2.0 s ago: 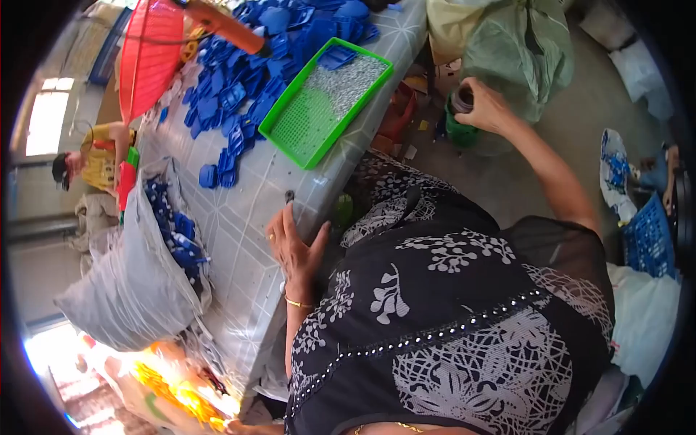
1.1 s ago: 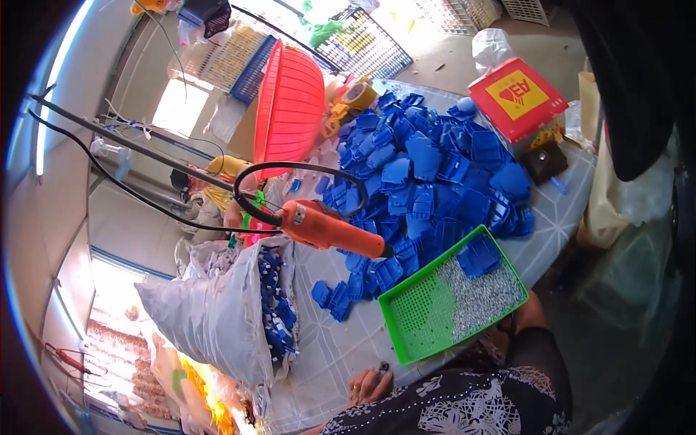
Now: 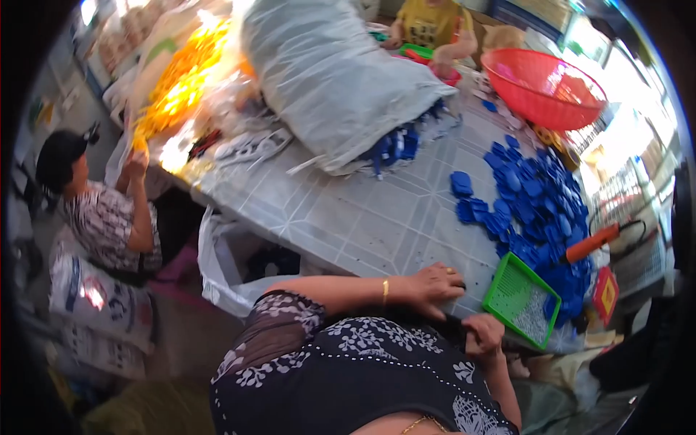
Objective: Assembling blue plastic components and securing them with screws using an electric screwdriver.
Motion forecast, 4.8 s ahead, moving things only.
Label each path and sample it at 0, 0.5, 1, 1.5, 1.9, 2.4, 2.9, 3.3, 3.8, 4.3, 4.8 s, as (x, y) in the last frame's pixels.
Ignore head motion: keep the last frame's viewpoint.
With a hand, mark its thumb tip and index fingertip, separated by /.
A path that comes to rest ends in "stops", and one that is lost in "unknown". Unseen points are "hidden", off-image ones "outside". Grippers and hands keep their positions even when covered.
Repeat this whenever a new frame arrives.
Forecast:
left hand: (437, 318)/(461, 295) (455, 209)/(461, 207) (461, 215)/(463, 218) (459, 218)/(461, 219) (452, 206)/(459, 208) (428, 174)/(443, 205) (436, 183)/(452, 213) (432, 184)/(441, 211) (436, 188)/(442, 214) (440, 186)/(445, 208) (445, 192)/(447, 212)
right hand: (473, 327)/(468, 324) (450, 201)/(442, 197) (449, 207)/(442, 198) (440, 207)/(437, 199) (429, 212)/(427, 201) (419, 218)/(419, 207) (417, 223)/(422, 218) (408, 220)/(410, 214) (412, 222)/(417, 211) (476, 380)/(518, 412) outside/(382, 387)

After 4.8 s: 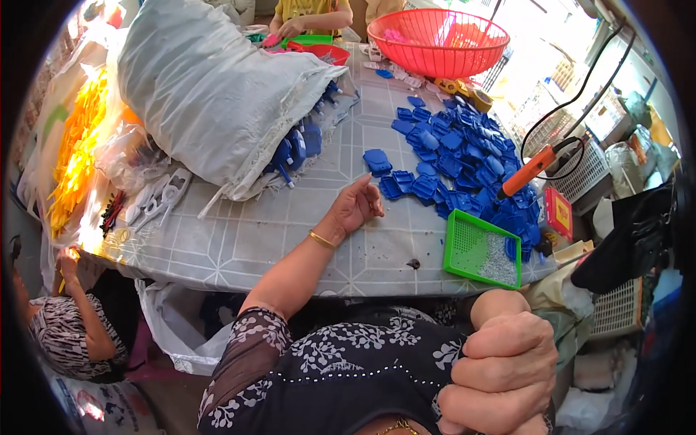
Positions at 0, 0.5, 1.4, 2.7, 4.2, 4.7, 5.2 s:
blue toy body with white-tipped stems: hidden hidden (346, 133) (345, 157) (339, 143) stops
blue plastic cover: (376, 161) (376, 161) (376, 161) (373, 149) (354, 154) stops
left hand: (365, 175)/(373, 195) (360, 174)/(370, 193) (342, 167)/(369, 180) (328, 144)/(346, 145) (327, 138)/(337, 132) (326, 134)/(341, 131) (324, 134)/(339, 127)
right hand: outside (582, 336)/(583, 345) (354, 135)/(352, 133) (377, 158)/(378, 139) (357, 170)/(354, 142) stops

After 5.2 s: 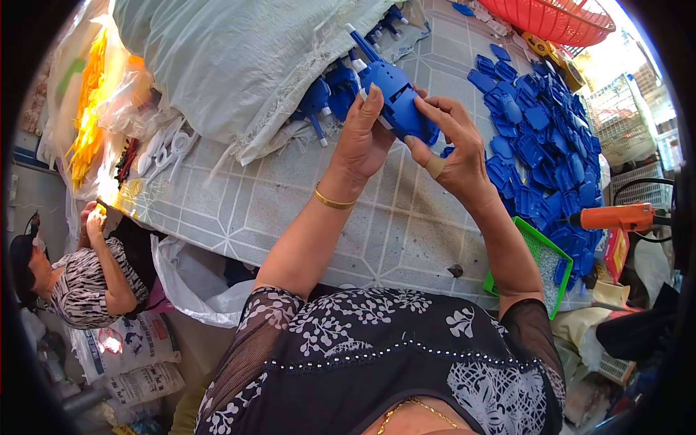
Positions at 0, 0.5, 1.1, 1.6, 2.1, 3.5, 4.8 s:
orange electric screwdriver: (616, 217) (616, 217) (616, 217) (616, 217) (616, 217) (616, 217) (617, 242)
blue toy body with white-tipped stems: (394, 98) (396, 98) (390, 101) (389, 101) (388, 97) (416, 193) (415, 192)
blue plastic cover: (412, 117) (415, 118) (412, 124) (406, 123) (406, 118) (431, 199) (439, 199)
left hand: (372, 86)/(397, 74) (377, 88)/(402, 76) (411, 114)/(399, 89) (357, 84)/(397, 86) (365, 86)/(390, 76) (423, 222)/(428, 176) (419, 212)/(431, 174)
right hand: (413, 144)/(417, 101) (416, 143)/(419, 101) (409, 148)/(412, 105) (404, 150)/(413, 102) (405, 148)/(412, 98) (445, 221)/(438, 187) (602, 222)/(614, 212)

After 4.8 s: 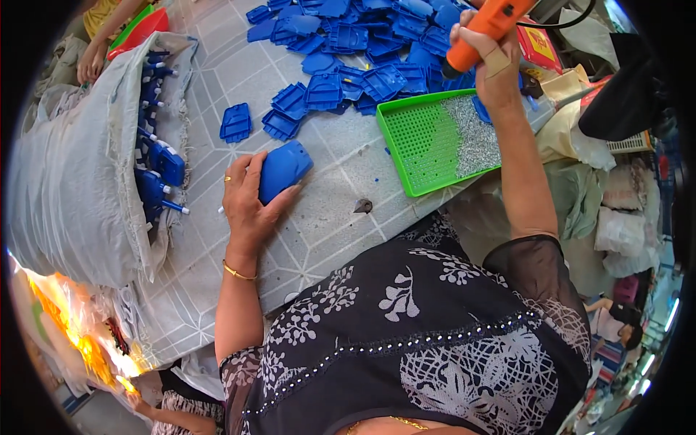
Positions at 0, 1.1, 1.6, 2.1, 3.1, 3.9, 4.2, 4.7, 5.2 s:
orange electric screwdriver: (488, 26) (498, 55) (337, 50) (145, 197) (151, 207) (163, 207) (312, 95) outside outside
blue toy body with white-tipped stems: (270, 178) (271, 175) (278, 176) (278, 174) (280, 174) (281, 173) (265, 179) (224, 366) hidden
blue plastic cover: (287, 167) (287, 166) (293, 165) (293, 163) (296, 162) (295, 164) (277, 170) (223, 356) hidden
left hand: (292, 188)/(267, 153) (292, 188)/(267, 152) (301, 188)/(272, 154) (302, 188)/(270, 153) (305, 188)/(275, 152) (310, 189)/(278, 151) (293, 187)/(256, 164) (225, 363)/(219, 365) (248, 336)/(239, 333)
right hand: (468, 27)/(477, 7) (454, 51)/(461, 53) (385, 33)/(395, 23) (288, 80)/(297, 66) (284, 92)/(294, 79) (285, 114)/(305, 107) (370, 6)/(380, 13) (401, 95)/(415, 80) (191, 145)/(202, 139)

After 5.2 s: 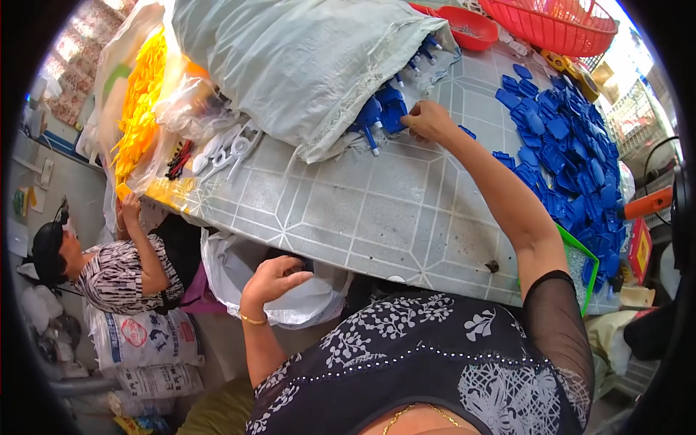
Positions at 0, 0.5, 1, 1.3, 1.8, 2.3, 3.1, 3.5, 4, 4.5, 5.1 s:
orange electric screwdriver: (648, 203) (648, 203) (648, 203) (648, 203) (648, 203) (648, 203) (648, 203) (648, 203) (645, 202) (625, 185) (625, 230)
second blue toy body with white-tipped stems: (393, 110) (392, 112) (441, 182) (443, 186) (443, 186) (440, 185) (441, 189) (447, 191) stops
second blue plastic cover: (468, 133) (468, 133) (456, 139) (460, 130) (463, 157) (457, 185) (455, 188) (464, 191) (468, 194) stops
left hand: (306, 276)/(297, 267) (413, 213)/(405, 186) (437, 207)/(439, 168) (432, 156)/(425, 142) (455, 155)/(455, 137) (439, 211)/(442, 168) (448, 217)/(451, 173) (453, 214)/(452, 177) (453, 217)/(456, 178) (451, 217)/(456, 179) (446, 215)/(455, 177)
right hand: (408, 118)/(414, 122) (406, 122)/(412, 126) (461, 141)/(467, 130) (459, 135)/(461, 124) (463, 183)/(464, 150) (464, 210)/(462, 179) (468, 212)/(459, 181) (509, 207)/(510, 187) (638, 194)/(645, 192) (611, 188)/(619, 177) (608, 227)/(611, 228)

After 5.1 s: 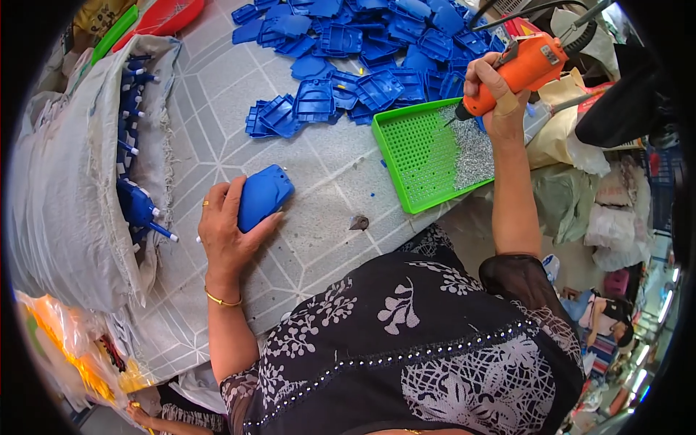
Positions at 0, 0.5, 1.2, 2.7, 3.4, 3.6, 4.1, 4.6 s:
orange electric screwdriver: (515, 74) (514, 79) (522, 80) (163, 220) (161, 222) (160, 231) (136, 269) outside
second blue toy body with white-tipped stems: (253, 202) (252, 202) (252, 203) (253, 203) (253, 203) (254, 204) (255, 202) (206, 247)
second blue plastic cover: (269, 191) (266, 191) (267, 193) (272, 189) (273, 189) (273, 189) (274, 187) (222, 224)
left hand: (275, 217)/(245, 179) (273, 217)/(244, 179) (274, 219)/(244, 178) (285, 214)/(250, 178) (285, 215)/(250, 179) (286, 215)/(250, 179) (286, 213)/(251, 175) (240, 247)/(200, 226)
right hand: (477, 65)/(481, 63) (474, 68)/(482, 65) (487, 69)/(494, 71) (269, 90)/(285, 99) (269, 94)/(291, 102) (272, 101)/(297, 107) (250, 140)/(272, 137) (390, 42)/(406, 37)

